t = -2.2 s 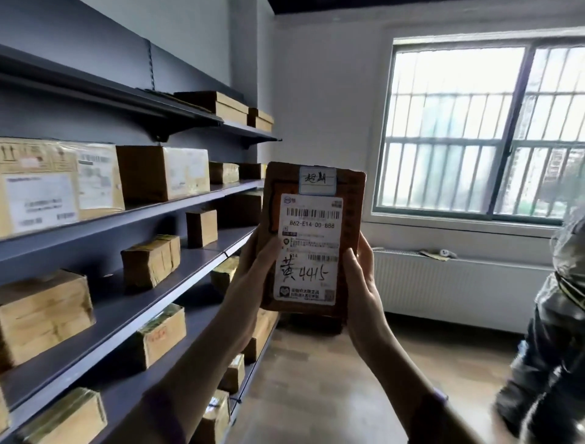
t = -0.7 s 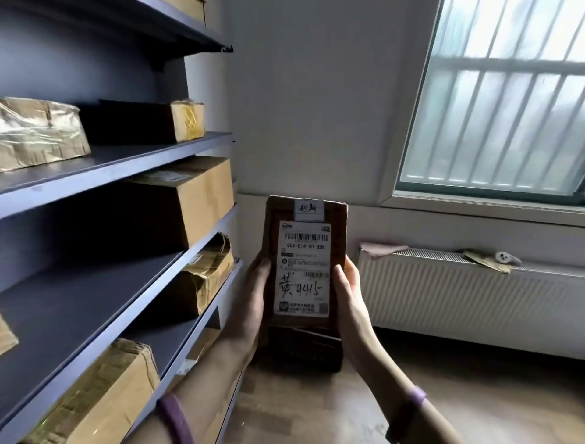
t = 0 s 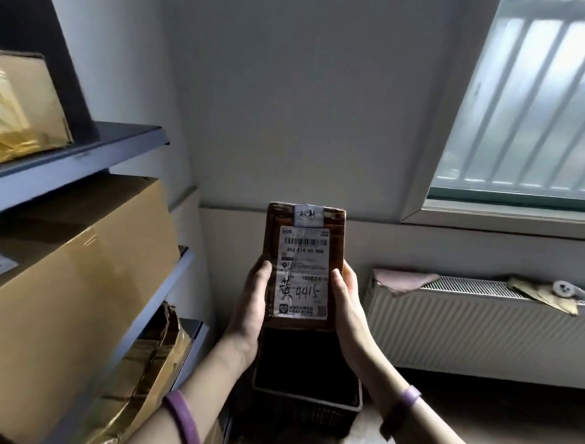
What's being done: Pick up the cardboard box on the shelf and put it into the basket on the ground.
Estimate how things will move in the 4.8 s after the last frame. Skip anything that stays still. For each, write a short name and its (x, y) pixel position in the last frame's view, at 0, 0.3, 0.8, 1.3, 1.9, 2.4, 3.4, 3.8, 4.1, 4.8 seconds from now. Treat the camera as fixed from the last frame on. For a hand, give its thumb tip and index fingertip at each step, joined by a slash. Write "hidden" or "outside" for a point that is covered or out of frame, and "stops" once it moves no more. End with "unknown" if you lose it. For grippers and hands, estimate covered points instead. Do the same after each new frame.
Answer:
small orange cardboard box with white label: (303, 266) (305, 239) (290, 274) (289, 344) (282, 361) (278, 356) (300, 289) hidden hidden hidden
left hand: (269, 261)/(289, 259) (283, 238)/(294, 237) (276, 265)/(281, 270) (277, 332)/(282, 335) (275, 357)/(274, 348) (277, 355)/(275, 351) (258, 250)/(251, 247) (169, 303)/(139, 294) unknown
right hand: (334, 272)/(330, 254) (323, 243)/(321, 234) (302, 268)/(300, 267) (295, 333)/(299, 329) (284, 359)/(289, 358) (280, 356)/(289, 353) (262, 257)/(257, 256) (169, 300)/(151, 296) outside unknown

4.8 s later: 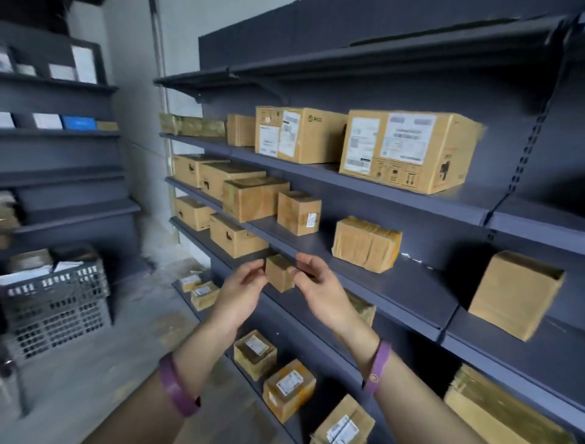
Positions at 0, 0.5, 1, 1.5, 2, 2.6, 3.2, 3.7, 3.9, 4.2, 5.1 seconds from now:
taped cardboard box with green tree print: (192, 126) (192, 126) (192, 126) (192, 126) (192, 126) (188, 130) (189, 131) (189, 137) (193, 140) (191, 143) (182, 144)
left hand: (266, 271)/(266, 258) (202, 211)/(204, 204) (162, 189)/(163, 183) (130, 163)/(132, 160) (150, 149)/(152, 146) (157, 127)/(156, 126) (148, 113)/(161, 121) (143, 114)/(147, 120) (138, 113)/(143, 118) (131, 114)/(140, 118) (114, 118)/(126, 122)
right hand: (289, 269)/(292, 254) (219, 205)/(223, 199) (178, 187)/(181, 182) (148, 165)/(151, 161) (161, 145)/(164, 141) (163, 125)/(173, 114) (152, 120)/(155, 115) (146, 115)/(149, 107) (182, 111)/(188, 117) (170, 116)/(174, 123) (165, 143)/(158, 126)

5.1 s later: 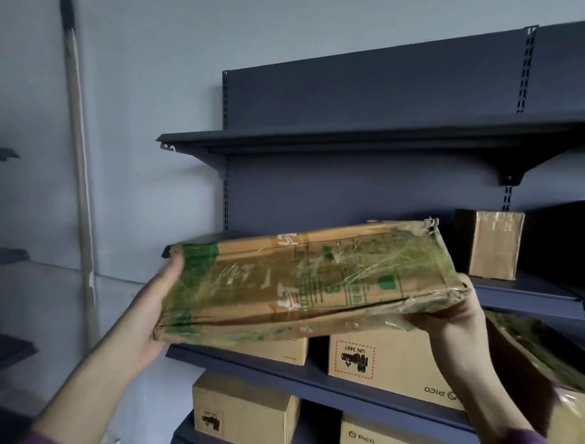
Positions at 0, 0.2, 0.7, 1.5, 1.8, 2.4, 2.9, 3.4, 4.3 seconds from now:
taped cardboard box with green tree print: (311, 282) (303, 272) (305, 260) (320, 242) (380, 263) outside hidden hidden hidden
left hand: (182, 262)/(211, 266) (176, 268)/(190, 254) (199, 268)/(192, 241) (220, 316)/(219, 279) (287, 297)/(283, 287) outside outside unknown
right hand: (398, 316)/(421, 278) (401, 316)/(411, 268) (398, 306)/(422, 237) (395, 336)/(432, 272) (507, 343)/(512, 313) unknown

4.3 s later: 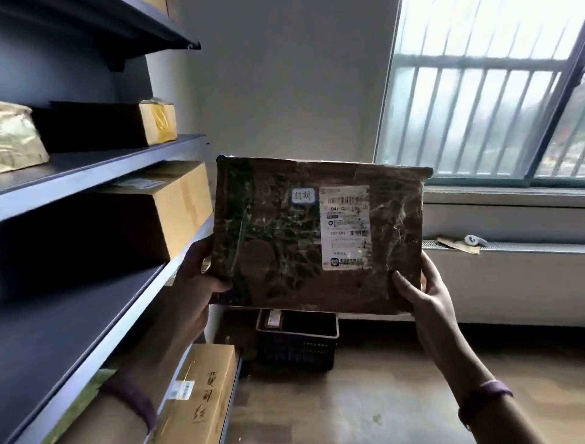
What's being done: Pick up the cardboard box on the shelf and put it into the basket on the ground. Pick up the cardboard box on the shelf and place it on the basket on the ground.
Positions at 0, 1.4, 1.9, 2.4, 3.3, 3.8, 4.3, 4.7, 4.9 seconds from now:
taped cardboard box with green tree print: (319, 235) (307, 275) (308, 312) (310, 321) (303, 328) (303, 328) (303, 328) hidden hidden
left hand: (231, 290)/(230, 241) (279, 273)/(278, 265) (283, 313)/(283, 302) (288, 319)/(283, 313) (292, 301)/(289, 297) (278, 236)/(277, 236) (258, 206)/(255, 204) (248, 224)/(236, 225) (246, 250)/(230, 254)
right hand: (392, 275)/(401, 245) (325, 271)/(330, 266) (325, 307)/(327, 303) (323, 312)/(326, 309) (306, 303)/(310, 301) (291, 234)/(293, 238) (268, 203)/(264, 203) (254, 213)/(242, 216) (246, 233)/(229, 237)

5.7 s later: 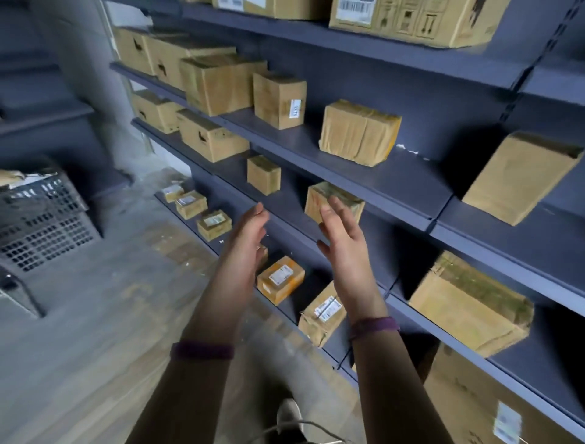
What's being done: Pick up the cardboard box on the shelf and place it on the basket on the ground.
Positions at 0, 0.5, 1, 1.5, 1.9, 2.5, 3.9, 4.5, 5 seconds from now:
PICO cardboard box marked 12: (137, 49) (137, 49) (137, 49) (137, 49) (137, 49) (130, 41) (96, 55) (79, 55) (78, 52)
left hand: (268, 214)/(265, 199) (219, 135)/(219, 133) (181, 96)/(187, 96) (106, 70)/(115, 69) (102, 56)/(108, 56) (98, 35)/(104, 35) (63, 28)/(69, 32) (38, 51)/(44, 34) (28, 25)/(46, 34)
right hand: (321, 205)/(328, 193) (249, 130)/(256, 128) (206, 104)/(213, 101) (131, 76)/(131, 68) (122, 58)/(133, 58) (131, 39)/(145, 39) (93, 40)/(105, 42) (71, 56)/(74, 47) (70, 64)/(79, 54)

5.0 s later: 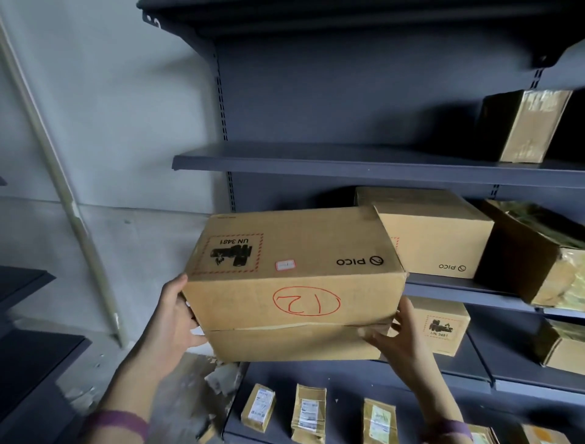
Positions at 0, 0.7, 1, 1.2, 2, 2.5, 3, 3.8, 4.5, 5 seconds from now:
PICO cardboard box marked 12: (295, 284) (292, 280) (276, 273) (270, 267) (302, 293) (297, 270) (296, 292) outside outside hidden
left hand: (187, 273)/(216, 272) (196, 341)/(212, 300) (192, 328)/(205, 289) (187, 322)/(199, 286) (200, 293)/(223, 300) (236, 297)/(219, 291) (235, 327)/(222, 303) (476, 420)/(473, 377) outside outside
right hand: (353, 329)/(371, 297) (365, 337)/(374, 310) (349, 322)/(364, 281) (321, 316)/(347, 267) (390, 298)/(373, 286) (378, 276)/(351, 263) (376, 310)/(350, 305) outside unknown

